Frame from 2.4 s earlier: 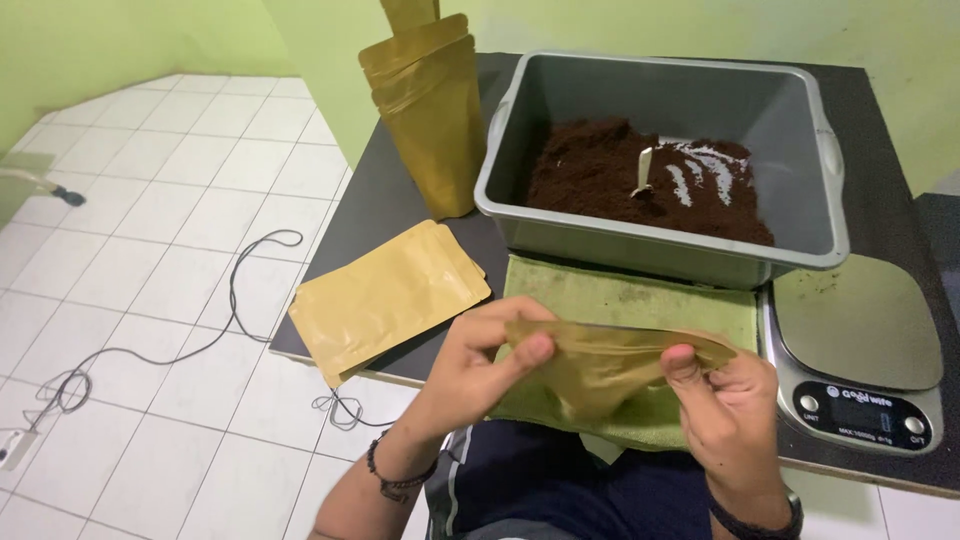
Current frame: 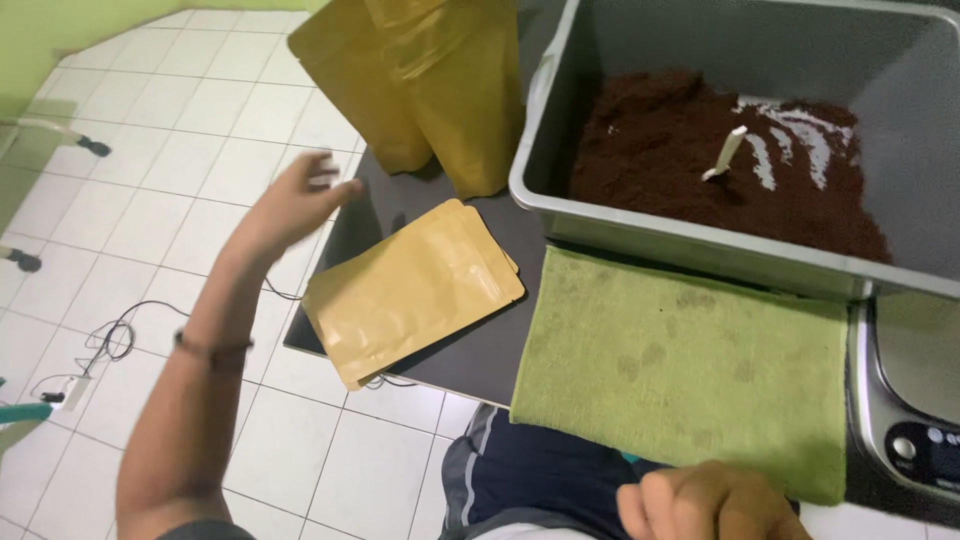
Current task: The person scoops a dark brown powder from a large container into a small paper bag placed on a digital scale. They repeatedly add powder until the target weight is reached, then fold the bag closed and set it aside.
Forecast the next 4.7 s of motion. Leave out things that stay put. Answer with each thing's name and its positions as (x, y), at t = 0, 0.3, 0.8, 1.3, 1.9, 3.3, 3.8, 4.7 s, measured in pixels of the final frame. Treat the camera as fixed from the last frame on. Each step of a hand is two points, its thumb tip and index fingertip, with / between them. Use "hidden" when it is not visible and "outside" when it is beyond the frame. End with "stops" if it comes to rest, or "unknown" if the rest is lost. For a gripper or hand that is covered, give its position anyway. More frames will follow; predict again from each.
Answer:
brown foil-lined paper pouch: (411, 291) (422, 279) (403, 301) outside outside (724, 470) (757, 492) outside
left hand: (371, 196)/(335, 150) (439, 379)/(417, 290) (348, 388)/(368, 325) outside outside (633, 493)/(605, 482) (646, 518)/(616, 501) (846, 179)/(836, 87)
right hand: outside outside outside/(673, 433) outside outside outside/(849, 458) outside/(950, 520) outside

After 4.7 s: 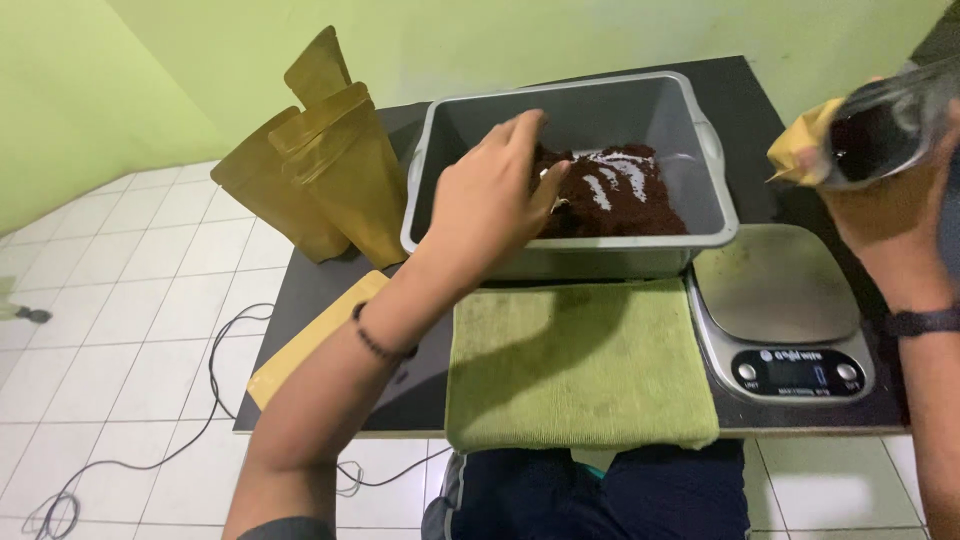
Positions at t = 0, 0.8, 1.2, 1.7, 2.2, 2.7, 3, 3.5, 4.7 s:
brown foil-lined paper pouch: (858, 138) (847, 131) (842, 125) (832, 126) (825, 132) (815, 135) (805, 131) stops
left hand: (565, 167)/(536, 119) (542, 145)/(534, 143) (529, 139)/(528, 139) (543, 136)/(539, 141) (559, 147)/(544, 143) (605, 158)/(599, 162) (611, 139)/(601, 144) (616, 159)/(609, 160) (612, 155)/(602, 156)
right hand: (801, 163)/(877, 115) (797, 156)/(837, 137) (778, 138)/(830, 112) (771, 142)/(829, 109) (765, 154)/(851, 98) (761, 158)/(840, 94) (755, 159)/(844, 78) stops

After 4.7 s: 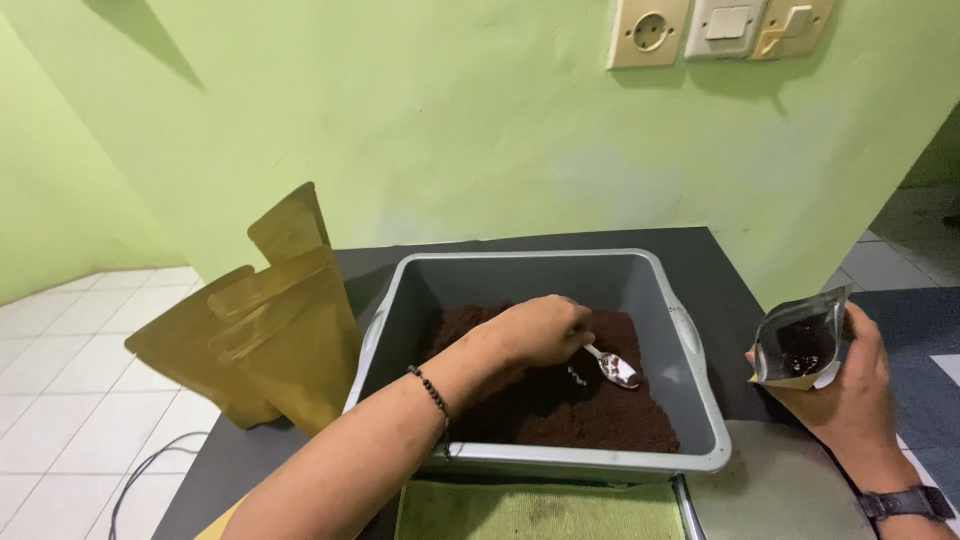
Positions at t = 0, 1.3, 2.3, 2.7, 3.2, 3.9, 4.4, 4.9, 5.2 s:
left hand: (592, 341)/(581, 336) (592, 361)/(570, 360) (595, 359)/(575, 357) (599, 358)/(577, 358) (595, 352)/(576, 352) (589, 357)/(569, 354) (582, 342)/(565, 343) stops

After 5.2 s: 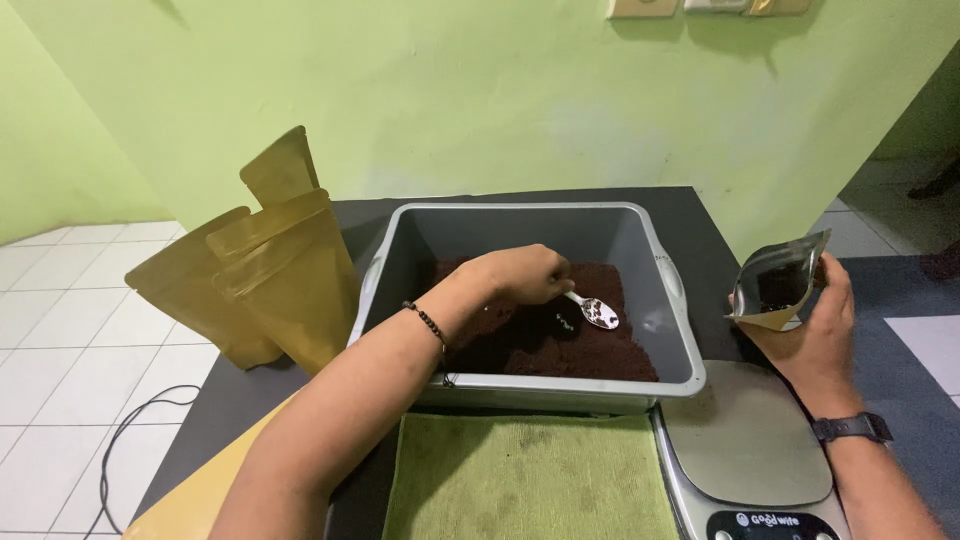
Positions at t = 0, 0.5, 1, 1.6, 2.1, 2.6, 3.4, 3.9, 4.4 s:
metal spoon: (593, 309) (593, 311) (594, 309) (601, 306) (611, 306) (598, 306) (592, 296) (590, 259) (592, 263)
left hand: (572, 287)/(562, 288) (570, 290)/(557, 292) (572, 288)/(560, 289) (579, 284)/(568, 282) (588, 288)/(575, 292) (577, 287)/(563, 293) (578, 283)/(553, 296) (572, 256)/(550, 264) (564, 264)/(557, 271)

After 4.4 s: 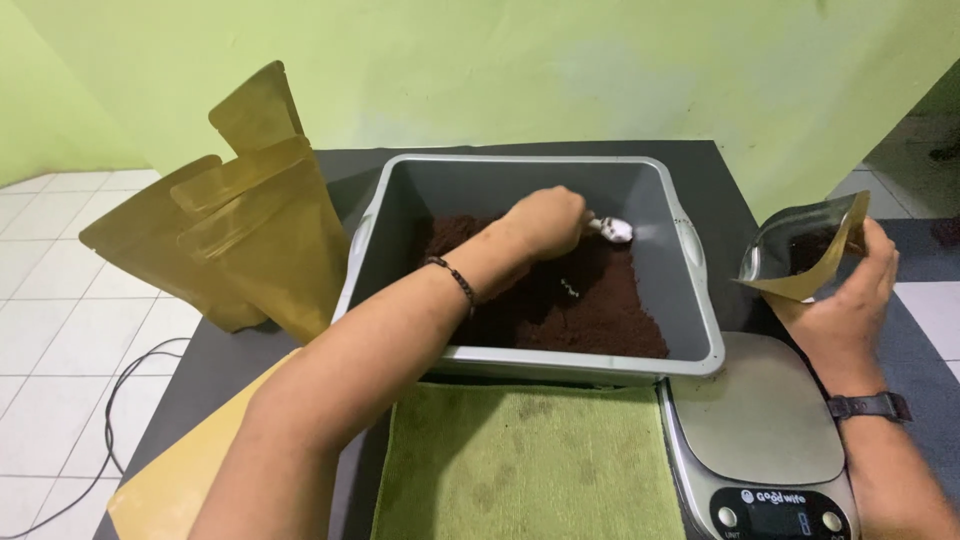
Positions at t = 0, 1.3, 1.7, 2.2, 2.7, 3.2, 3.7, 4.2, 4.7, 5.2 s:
brown foil-lined paper pouch: (804, 252) (711, 162) (693, 153) (760, 160) (823, 239) (824, 226) (809, 223) stops
metal spoon: (609, 228) (580, 229) (589, 225) (602, 219) (609, 227) (608, 225) (614, 228) (620, 213) (618, 223) (618, 226)
left hand: (579, 228)/(570, 236) (574, 228)/(554, 233) (563, 231)/(555, 230) (582, 211)/(562, 215) (590, 220)/(570, 228) (574, 223)/(568, 229) (588, 221)/(574, 232) (582, 216)/(582, 223) (583, 220)/(597, 184) (580, 225)/(593, 184)
right hand: (759, 278)/(856, 228) (727, 167)/(621, 190) (704, 170)/(624, 175) (721, 210)/(808, 125) (781, 254)/(823, 235) (763, 262)/(818, 228) (745, 282)/(799, 226) stops

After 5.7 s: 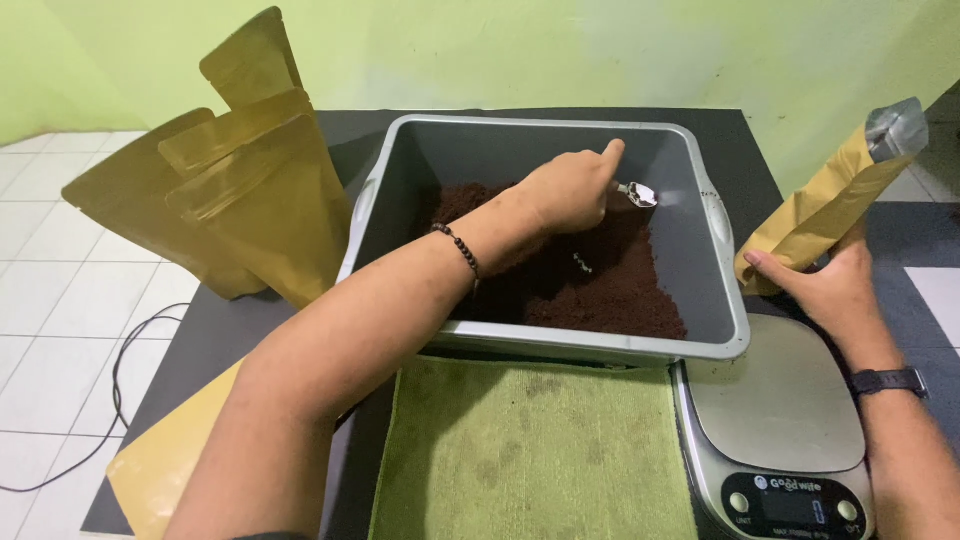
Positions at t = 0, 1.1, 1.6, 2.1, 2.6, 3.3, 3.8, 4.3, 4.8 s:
left hand: (595, 193)/(613, 143) (582, 203)/(606, 154) (588, 193)/(606, 162) (590, 188)/(610, 159) (582, 196)/(580, 190) (580, 198)/(572, 205) (594, 191)/(613, 177) (601, 197)/(622, 179) (601, 189)/(606, 172)
right hand: (751, 259)/(808, 209) (753, 254)/(805, 209) (753, 257)/(795, 219) (754, 258)/(794, 224) (755, 258)/(799, 218) (757, 257)/(800, 220) stops

